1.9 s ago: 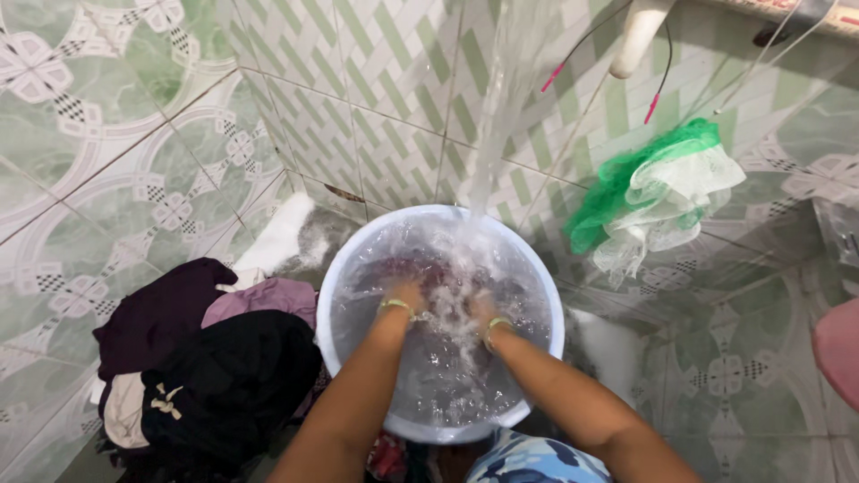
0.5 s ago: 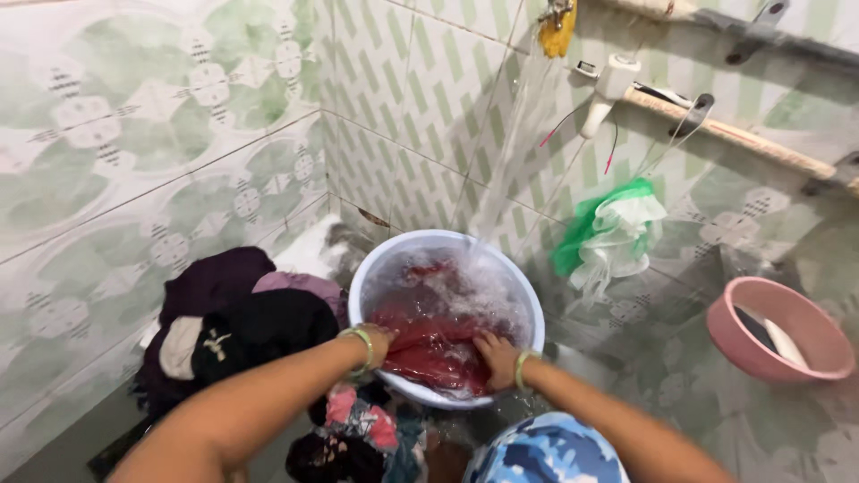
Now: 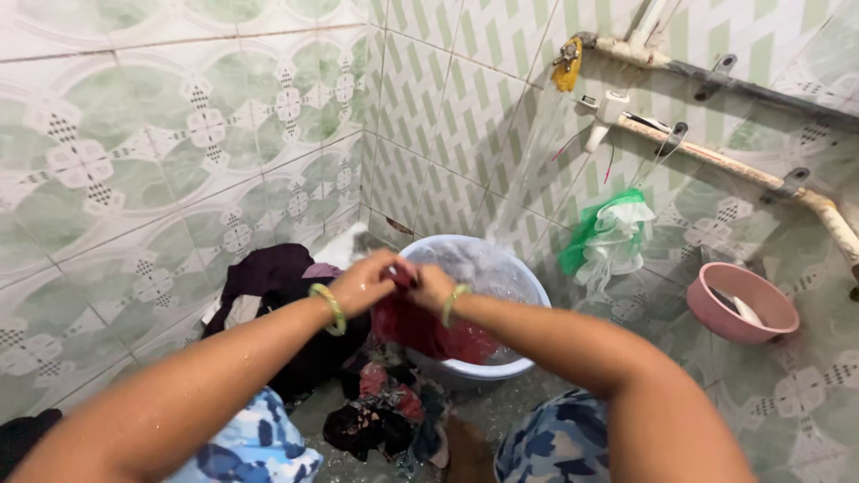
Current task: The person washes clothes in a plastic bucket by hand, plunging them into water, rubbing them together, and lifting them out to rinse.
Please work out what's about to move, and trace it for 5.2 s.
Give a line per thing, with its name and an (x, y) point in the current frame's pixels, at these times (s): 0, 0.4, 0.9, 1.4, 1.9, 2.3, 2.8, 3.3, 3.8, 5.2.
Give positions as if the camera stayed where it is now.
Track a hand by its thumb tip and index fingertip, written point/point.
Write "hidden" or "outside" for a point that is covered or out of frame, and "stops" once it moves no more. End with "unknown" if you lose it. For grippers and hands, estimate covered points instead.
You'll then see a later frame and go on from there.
dark red garment: (419, 322) (340, 195) (356, 238) (365, 280) (444, 251) (438, 298) (428, 319) (373, 267) (184, 252) (34, 420)
left hand: (390, 287)/(405, 275) (386, 285)/(337, 224) (328, 253)/(324, 233) (373, 246)/(392, 205) (388, 253)/(394, 220) (375, 290)/(382, 268) (371, 294)/(378, 273) (384, 229)/(367, 205) (171, 213)/(120, 186) (324, 251)/(303, 225)
right hand: (402, 297)/(397, 277) (355, 107)/(346, 97) (451, 204)/(444, 196) (374, 271)/(379, 217) (457, 227)/(461, 208) (429, 319)/(421, 303) (430, 320)/(418, 299) (414, 231)/(439, 184) (418, 233)/(435, 176) (465, 304)/(454, 251)

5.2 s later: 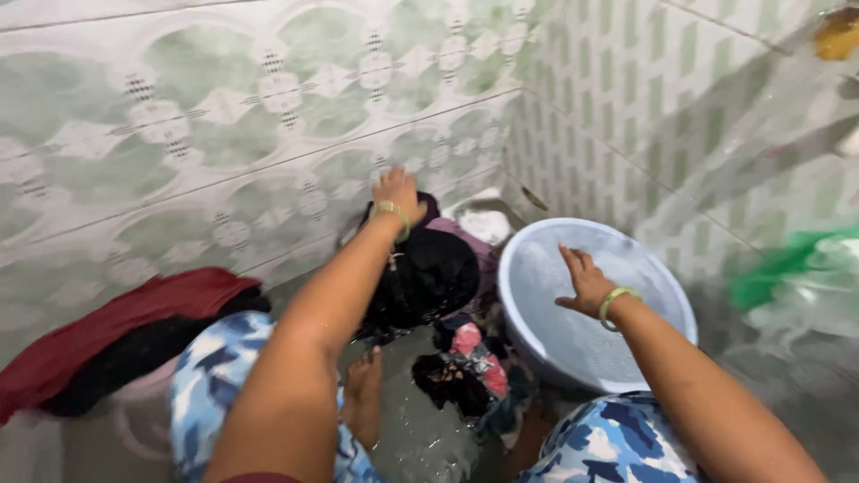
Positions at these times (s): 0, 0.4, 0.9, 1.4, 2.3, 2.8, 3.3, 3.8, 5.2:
black garment: (429, 275) (429, 275) (444, 240) (502, 259) (585, 287) (571, 323) (583, 297) (588, 288) (623, 267)
left hand: (425, 208)/(412, 178) (420, 291)/(438, 264) (438, 207)/(436, 191) unknown
right hand: (557, 303)/(563, 242) (577, 317)/(584, 262) (568, 309)/(571, 256) (549, 319)/(563, 257) (605, 306)/(627, 277) (579, 336)/(588, 310) (608, 309)/(634, 276) (590, 309)/(612, 280) (682, 305)/(711, 291)

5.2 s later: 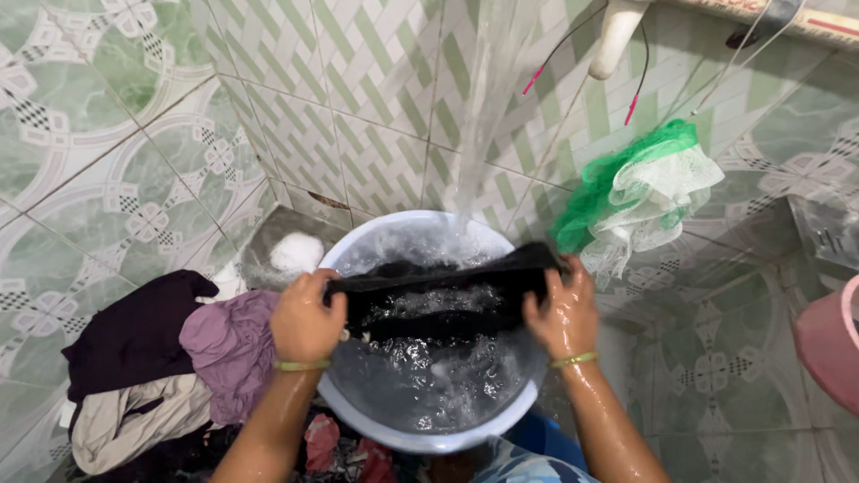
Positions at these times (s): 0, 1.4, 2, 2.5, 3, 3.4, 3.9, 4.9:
black garment: (440, 298) (446, 306) (435, 337) (437, 303) (436, 312) (425, 310) (421, 322) outside
left hand: (340, 299)/(336, 280) (406, 282)/(403, 263) (404, 319)/(399, 303) (395, 290)/(397, 266) (397, 286)/(401, 273) (377, 291)/(372, 291) (318, 298)/(328, 282) outside/(241, 457)
right hand: (525, 300)/(545, 271) (479, 290)/(496, 270) (465, 309)/(460, 297) (471, 308)/(476, 281) (470, 307)/(472, 296) (481, 313)/(482, 299) (522, 341)/(520, 291) outside

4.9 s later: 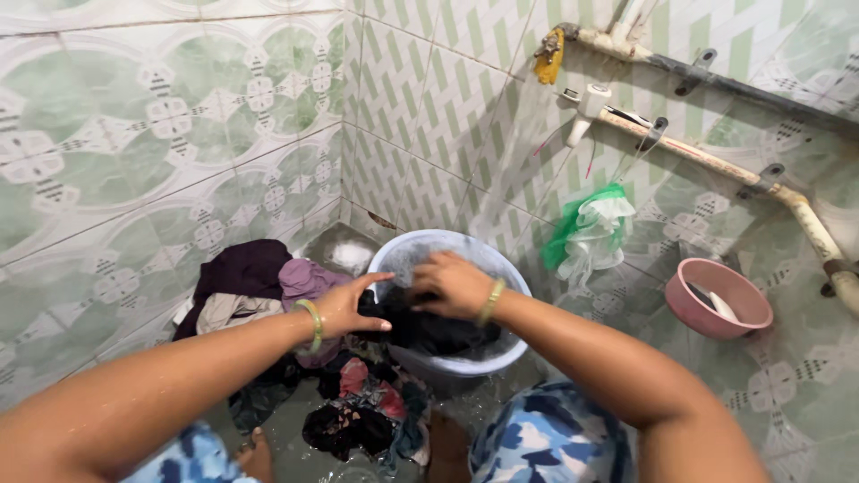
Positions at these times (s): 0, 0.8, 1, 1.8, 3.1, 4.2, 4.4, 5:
black garment: (432, 325) (215, 311) (258, 290) (454, 241) (429, 299) (425, 270) (425, 286) (436, 288)
left hand: (385, 330)/(390, 281) (62, 231)/(45, 239) (121, 245)/(120, 259) (369, 250)/(359, 269) (346, 310)/(345, 291) (331, 318)/(331, 302) (326, 323)/(325, 309) (332, 325)/(329, 311)
right hand: (421, 314)/(416, 302) (333, 326)/(330, 332) (395, 292)/(378, 275) (473, 192)/(477, 173) (455, 276)/(442, 246) (428, 287)/(431, 261) (432, 304)/(433, 283) (449, 298)/(451, 282)

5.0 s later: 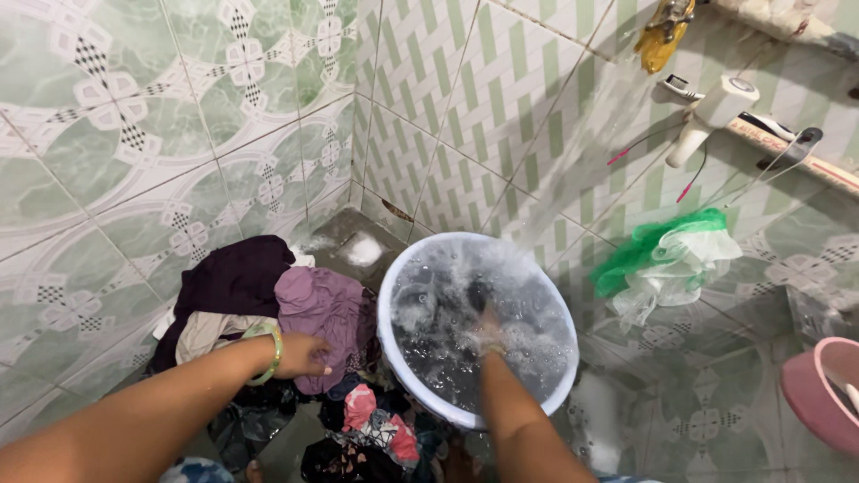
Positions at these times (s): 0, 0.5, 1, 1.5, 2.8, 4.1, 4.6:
black garment: (459, 315) (458, 338) (410, 324) (330, 328) outside outside outside
left hand: (327, 373)/(326, 347) (326, 375)/(328, 347) (386, 342)/(368, 251) (306, 297)/(261, 229) outside (18, 439)/(44, 427) (289, 276)/(282, 264)
right hand: (474, 330)/(477, 309) (494, 328)/(500, 306) (431, 302)/(436, 251) (326, 402)/(414, 341) outside (456, 340)/(446, 304) (456, 367)/(445, 333)

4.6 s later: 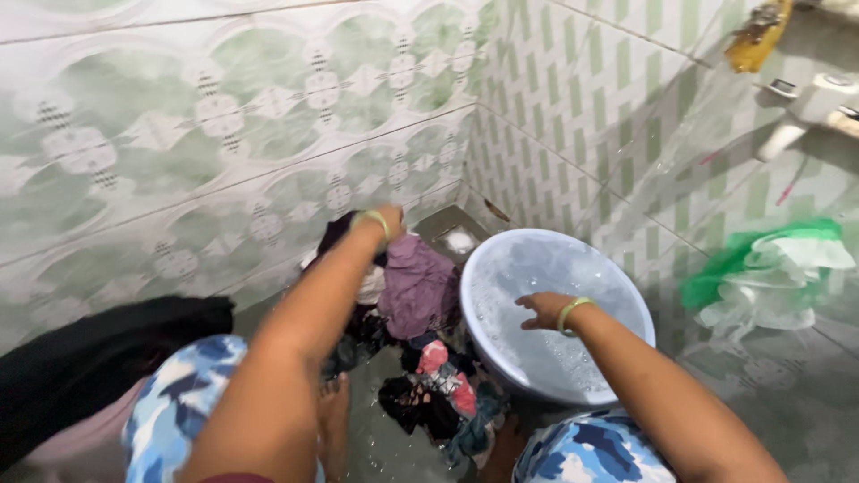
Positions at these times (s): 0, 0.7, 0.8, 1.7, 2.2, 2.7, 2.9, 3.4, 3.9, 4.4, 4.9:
mauve garment: (417, 286) (432, 273) (437, 269) (576, 290) (559, 315) (581, 310) (600, 297) (590, 294) (599, 282) (578, 305) (599, 283)
left hand: (402, 227)/(397, 220) (411, 253)/(401, 251) (415, 228)/(402, 230) (544, 265)/(529, 239) (568, 326)/(564, 303) (551, 319)/(549, 302) (541, 316)/(549, 290) (537, 341)/(543, 332) (556, 287)/(559, 278) (537, 331)/(545, 320) (555, 264)/(553, 256)
right hand: (524, 326)/(519, 300) (519, 335)/(511, 309) (518, 334)/(509, 308) (605, 304)/(612, 287) (574, 343)/(566, 329) (602, 312)/(597, 308) (615, 289)/(629, 275) (555, 356)/(554, 347) (625, 298)/(641, 283) (571, 340)/(564, 324) (615, 293)/(616, 283)

